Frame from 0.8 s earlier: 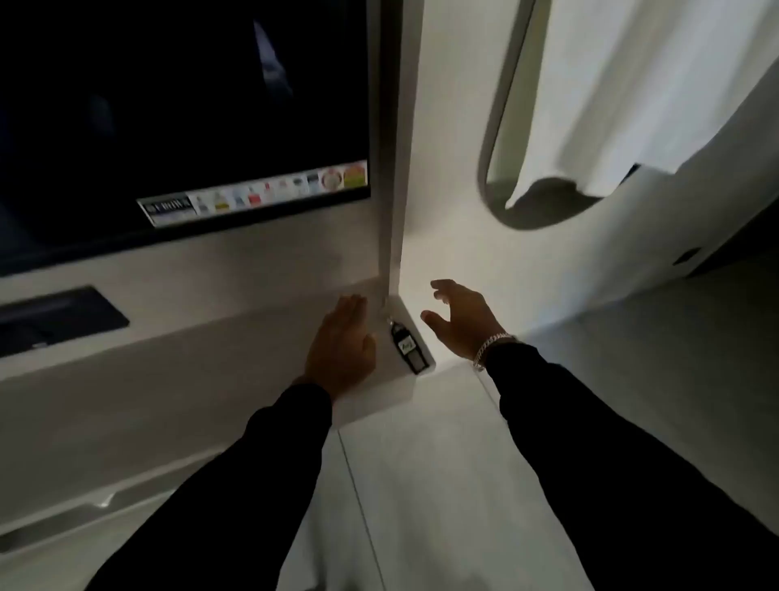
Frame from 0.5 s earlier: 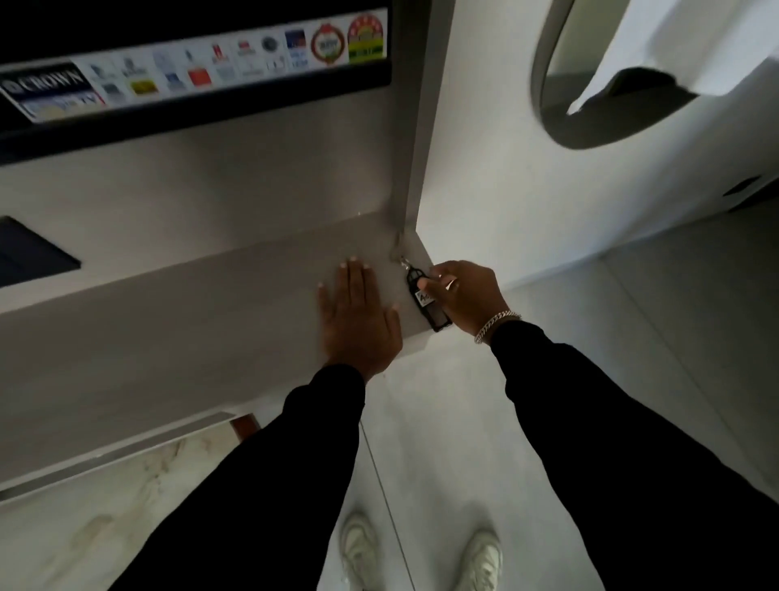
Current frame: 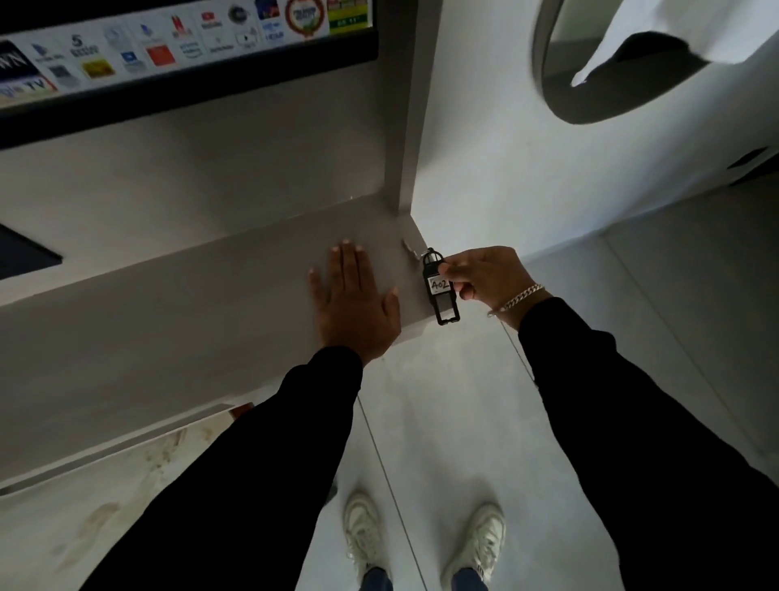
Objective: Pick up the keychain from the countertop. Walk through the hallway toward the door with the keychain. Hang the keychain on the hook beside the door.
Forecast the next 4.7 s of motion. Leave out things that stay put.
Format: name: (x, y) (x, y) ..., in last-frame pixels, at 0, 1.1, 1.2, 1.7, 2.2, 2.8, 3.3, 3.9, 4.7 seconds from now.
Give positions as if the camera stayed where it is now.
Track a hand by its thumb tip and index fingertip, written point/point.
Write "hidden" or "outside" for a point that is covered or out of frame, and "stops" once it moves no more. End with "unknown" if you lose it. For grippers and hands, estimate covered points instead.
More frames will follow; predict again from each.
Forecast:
black keychain with numbered tag and keys: (439, 286) outside outside outside outside outside outside outside outside
left hand: (390, 296)/(356, 257) outside outside outside outside outside outside outside outside
right hand: (442, 274)/(442, 273) outside outside outside outside outside outside outside outside

